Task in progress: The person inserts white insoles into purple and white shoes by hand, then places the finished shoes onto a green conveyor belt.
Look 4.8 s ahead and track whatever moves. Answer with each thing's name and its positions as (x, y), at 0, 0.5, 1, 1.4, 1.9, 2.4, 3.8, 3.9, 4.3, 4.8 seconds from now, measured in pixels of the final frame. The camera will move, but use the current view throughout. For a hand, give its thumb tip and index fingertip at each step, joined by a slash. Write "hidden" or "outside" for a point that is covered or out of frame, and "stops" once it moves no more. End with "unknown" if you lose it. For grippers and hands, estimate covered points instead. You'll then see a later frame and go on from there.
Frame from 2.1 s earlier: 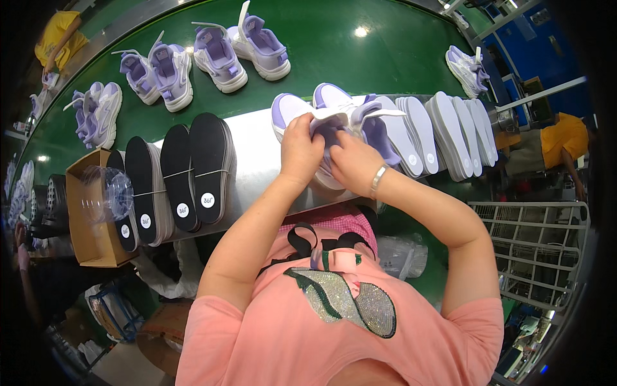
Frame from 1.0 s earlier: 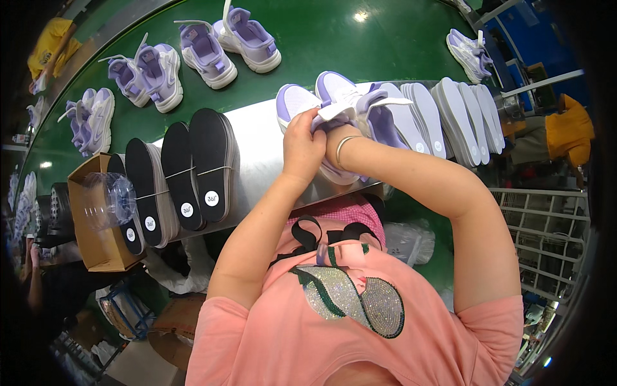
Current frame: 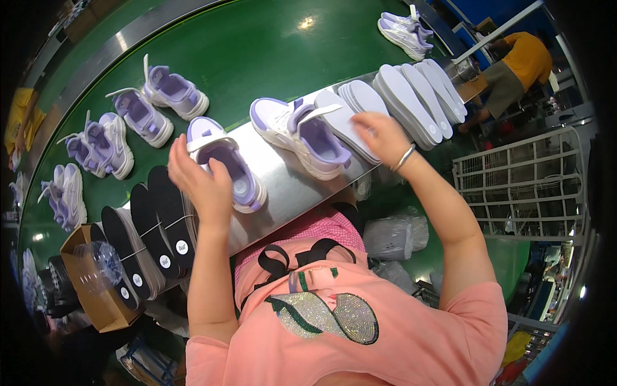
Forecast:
purple and white sneaker: (225, 166) (226, 158) (226, 158) (226, 158) (226, 158) (226, 158) (226, 158) (227, 150) (201, 105) (179, 73)
purple and white sneaker: (301, 137) (308, 140) (300, 142) (304, 151) (303, 144) (298, 143) (297, 150) (285, 150) (258, 119) (226, 69)
white insole: (371, 104) (376, 104) (314, 144) (324, 152) (317, 139) hidden hidden hidden hidden hidden
left hand: (206, 162)/(183, 140) (302, 119)/(281, 102) (302, 132)/(287, 117) (298, 131)/(283, 119) (301, 131)/(286, 120) (298, 131)/(282, 121) (277, 157)/(253, 135) (265, 168)/(223, 140) (234, 114)/(219, 81) (279, 152)/(268, 130)
right hand: (353, 133)/(353, 121) (380, 114)/(391, 111) (321, 168)/(326, 163) (346, 171)/(348, 164) (326, 164)/(326, 161) (306, 160)/(300, 151) (335, 191)/(330, 187) (317, 193)/(309, 188) (322, 185)/(321, 167) (362, 200)/(365, 191)

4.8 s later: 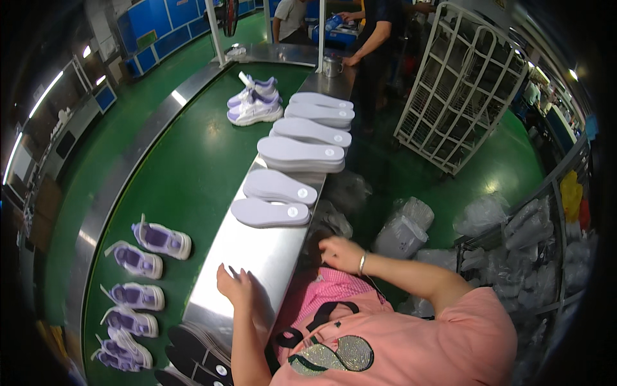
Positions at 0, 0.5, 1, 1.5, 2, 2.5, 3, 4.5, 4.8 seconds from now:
stack of white insoles: hidden hidden hidden (570, 241) (570, 241) (571, 242) (575, 239) (268, 209) (268, 206)
left hand: (241, 271)/(221, 262) (254, 274)/(236, 269) (271, 242)/(250, 229) (336, 176)/(323, 159) (552, 201)/(546, 202) (576, 240)/(566, 239) (578, 235)/(573, 238) (303, 211)/(284, 225) (294, 214)/(267, 227)
right hand: (324, 257)/(322, 249) (286, 199)/(280, 176) (283, 204)/(279, 185) (424, 217)/(423, 209) unknown

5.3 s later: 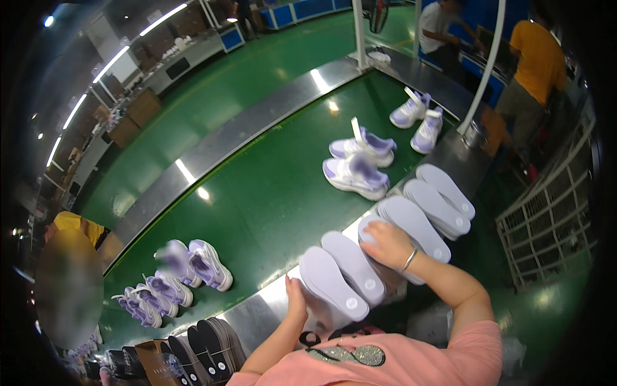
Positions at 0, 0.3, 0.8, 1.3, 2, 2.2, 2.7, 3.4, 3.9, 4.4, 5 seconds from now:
purple and white sneaker: (355, 178) (355, 178) (361, 176) (245, 225) (283, 309) (281, 310) (279, 309) (284, 314) (284, 314) (284, 309) (293, 309)
purple and white sneaker: (363, 150) (363, 150) (368, 145) (269, 193) (316, 305) stops
left hand: (294, 278)/(287, 277) (277, 307)/(261, 299) (289, 311)/(274, 301) (285, 308)/(264, 297) (271, 312)/(265, 296) (271, 320)/(265, 303) (280, 306)/(273, 292) (272, 350)/(272, 341) (267, 350)/(274, 345) (284, 318)/(269, 305) (294, 316)/(273, 306)
right hand: (364, 247)/(367, 233) (378, 178)/(383, 163) (379, 169)/(382, 159) (278, 220)/(288, 210) (387, 345)/(388, 346) (382, 360)/(378, 364) (378, 360)/(373, 363) (345, 349)/(343, 344) (332, 352)/(330, 350) (344, 348)/(341, 345) (347, 348)/(345, 345)

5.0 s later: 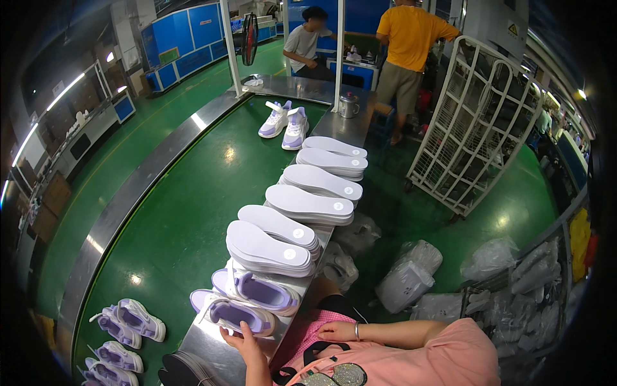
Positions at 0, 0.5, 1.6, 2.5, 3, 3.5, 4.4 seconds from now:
purple and white sneaker: (232, 313) (236, 306) (230, 320) (224, 321) (226, 318) (221, 323) (222, 318)
white insole: hidden hidden hidden (254, 246) (262, 264) (226, 315) hidden
left hand: (240, 324)/(218, 326) (224, 300)/(216, 293) (223, 313)/(210, 304) (212, 305)/(210, 302) (212, 302)/(210, 299) (203, 301)/(203, 300) (201, 304)/(208, 305)
right hand: (319, 338)/(316, 337) (323, 262)/(318, 256) (264, 276)/(263, 268) (254, 259)/(257, 241) (245, 249)/(249, 238) (241, 321)/(238, 316) (220, 330)/(222, 322)

